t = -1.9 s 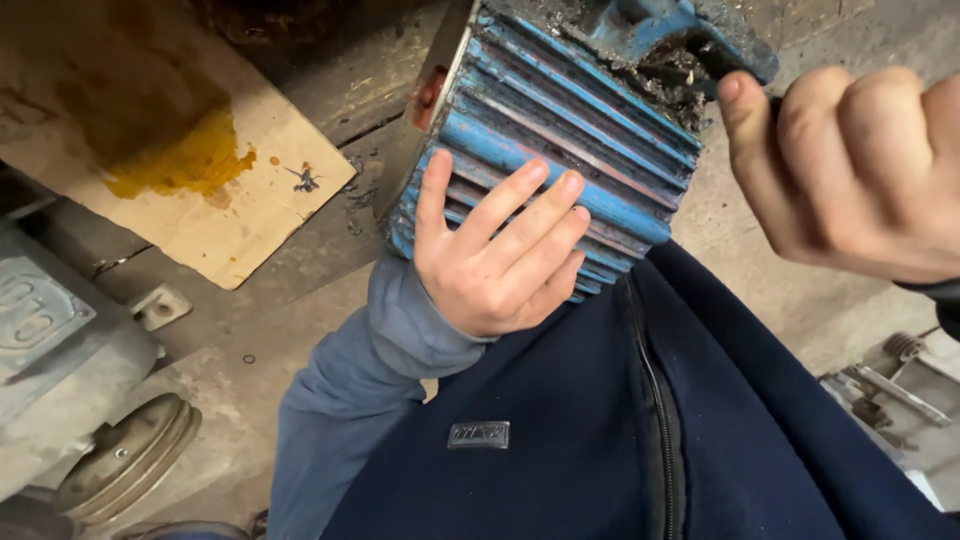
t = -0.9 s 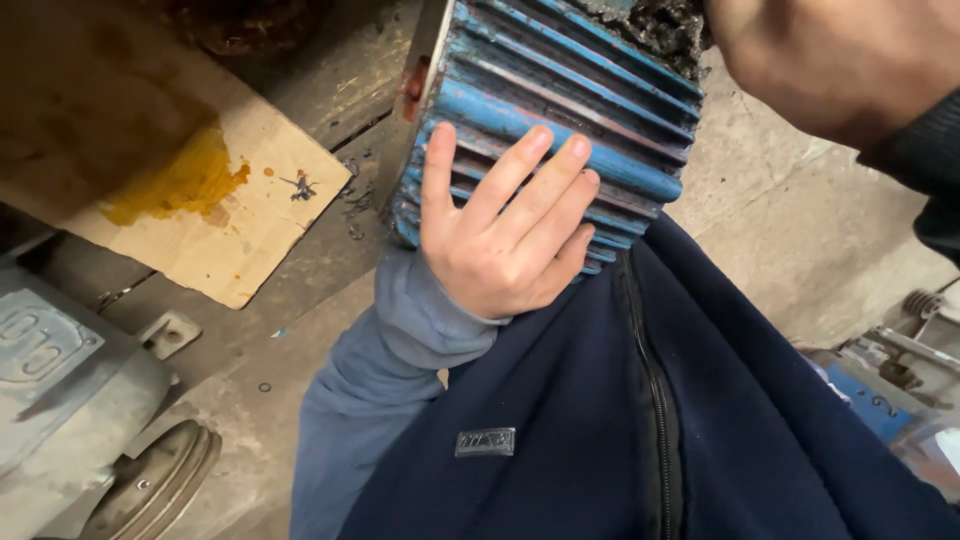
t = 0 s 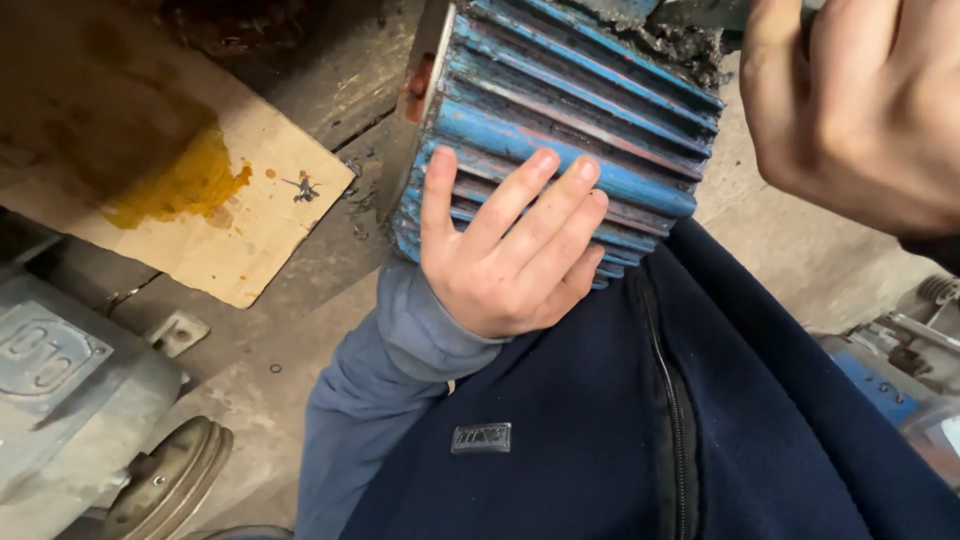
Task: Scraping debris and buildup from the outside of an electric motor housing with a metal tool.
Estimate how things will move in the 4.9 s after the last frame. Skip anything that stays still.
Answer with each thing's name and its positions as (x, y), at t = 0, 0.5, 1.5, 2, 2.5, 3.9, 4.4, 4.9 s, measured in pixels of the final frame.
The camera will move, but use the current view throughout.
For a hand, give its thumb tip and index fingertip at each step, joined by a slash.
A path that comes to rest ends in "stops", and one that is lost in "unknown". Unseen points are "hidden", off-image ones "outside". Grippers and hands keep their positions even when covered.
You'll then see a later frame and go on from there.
metal scraping knife with black handle: (720, 12) hidden hidden hidden (808, 95) (808, 88) (812, 113) (830, 134)
left hand: (579, 245)/(596, 195) (562, 254)/(582, 205) (562, 252)/(586, 207) (564, 257)/(590, 216) (598, 274)/(626, 229) (622, 267)/(641, 225) (624, 265)/(635, 229) (622, 252)/(622, 228)

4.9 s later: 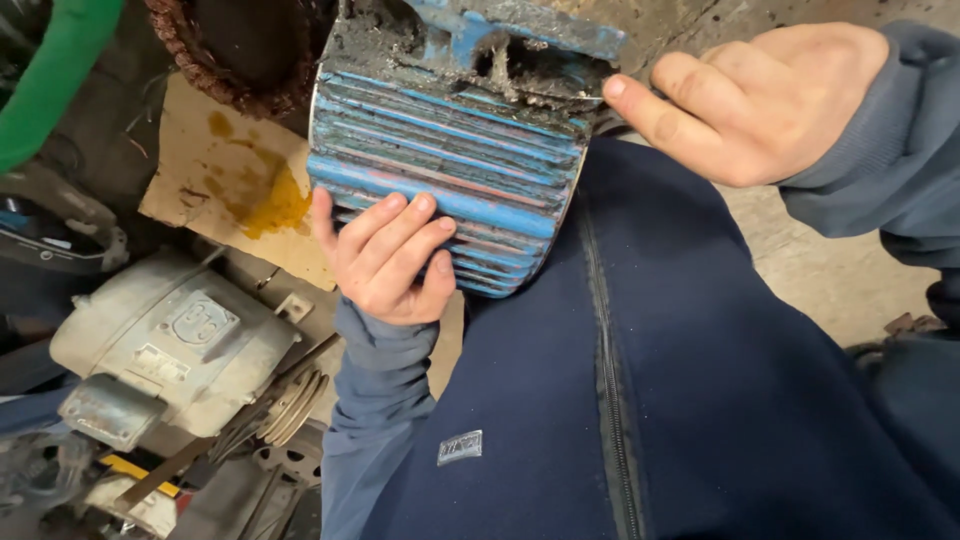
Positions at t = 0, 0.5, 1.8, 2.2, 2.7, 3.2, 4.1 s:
metal scraping knife with black handle: (597, 96) (681, 111) (612, 113) (582, 104) (551, 97) (542, 104) outside
left hand: (444, 242)/(448, 221) (440, 243)/(445, 225) (452, 250)/(447, 223) (451, 252)/(439, 220) (446, 251)/(435, 216) (442, 255)/(437, 225) (436, 269)/(438, 250)
right hand: (672, 88)/(613, 73) (777, 138)/(721, 99) (654, 128)/(624, 93) (618, 118)/(579, 103) (587, 114)/(540, 92) (580, 127)/(542, 100) (841, 26)/outside

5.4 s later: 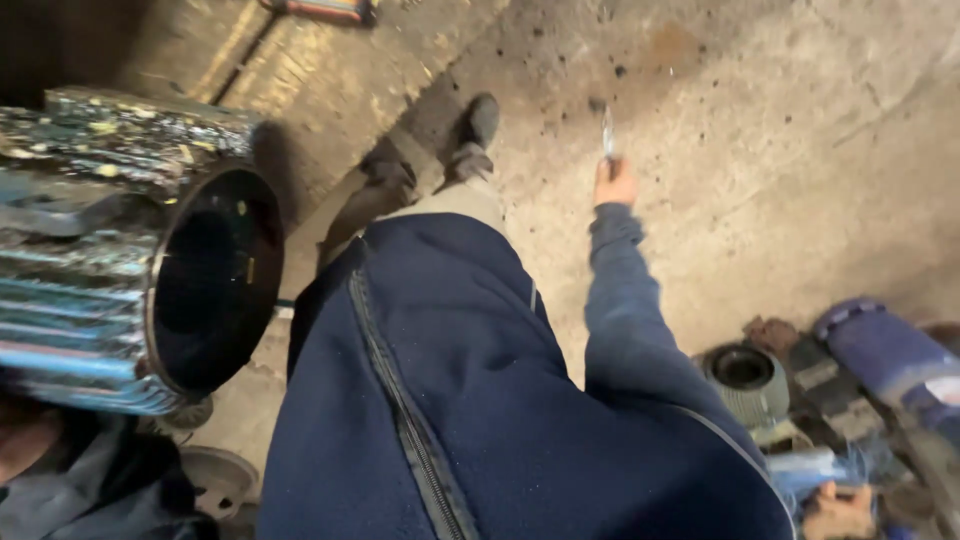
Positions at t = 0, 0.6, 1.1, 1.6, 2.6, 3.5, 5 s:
metal scraping knife with black handle: (609, 143) (757, 174) (682, 71) (314, 258) (235, 204) (250, 193) (219, 235)
right hand: (604, 156)/(611, 157) (748, 174)/(747, 174) (673, 116)/(671, 101) (335, 267)/(318, 250) (269, 240)/(280, 248) (269, 221)/(300, 224) (250, 258)/(266, 234)

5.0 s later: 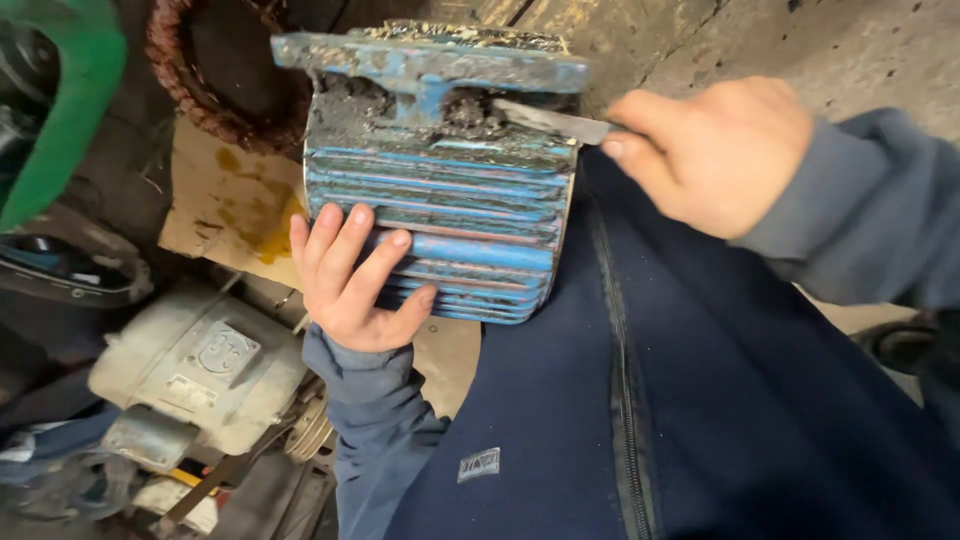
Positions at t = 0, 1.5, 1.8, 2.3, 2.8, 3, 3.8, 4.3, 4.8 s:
metal scraping knife with black handle: (578, 127) (591, 113) (565, 107) (556, 111) (584, 128) (563, 118) (552, 113) (558, 130) (544, 128)
left hand: (434, 280)/(401, 232) (430, 277)/(402, 237) (428, 279)/(401, 241) (426, 284)/(398, 247) (425, 280)/(399, 245) (426, 280)/(399, 247) (419, 298)/(393, 269) (412, 297)/(382, 271) (415, 294)/(381, 264)
right hand: (619, 147)/(624, 127) (607, 128)/(654, 116) (584, 121)/(628, 106) (580, 125)/(595, 103) (613, 145)/(664, 135) (589, 132)/(647, 119) (573, 135)/(606, 120) (592, 150)/(623, 136) (599, 145)/(559, 83)

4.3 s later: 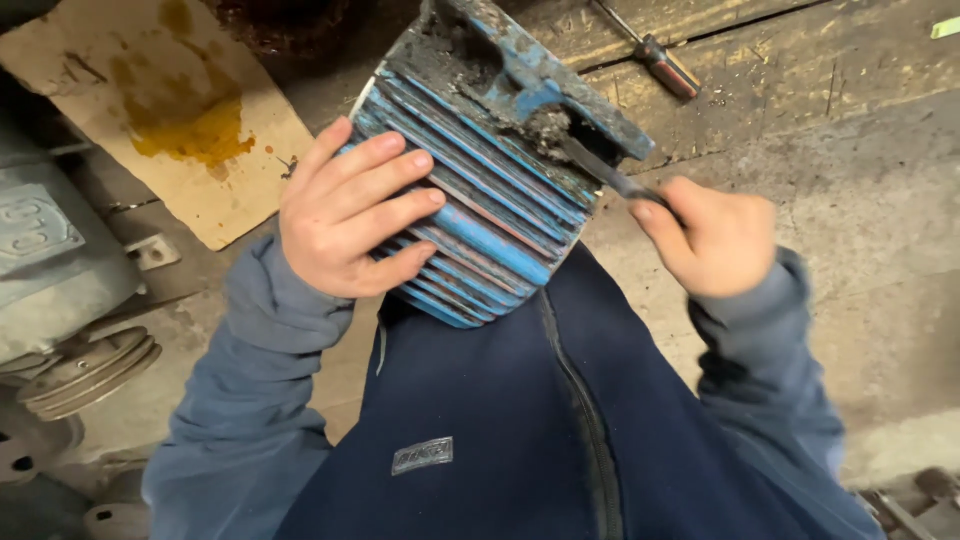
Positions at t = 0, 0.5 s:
metal scraping knife with black handle: (615, 180) (672, 165)
right hand: (636, 209)/(655, 213) (716, 198)/(727, 140)

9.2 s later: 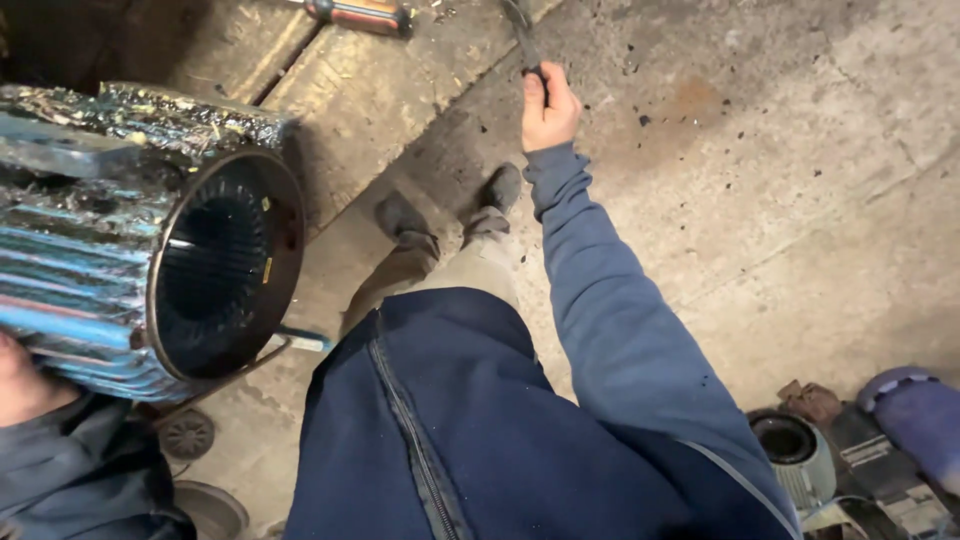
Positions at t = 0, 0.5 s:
metal scraping knife with black handle: (528, 48) (547, 187)
right hand: (528, 73)/(533, 67) (546, 203)/(549, 203)

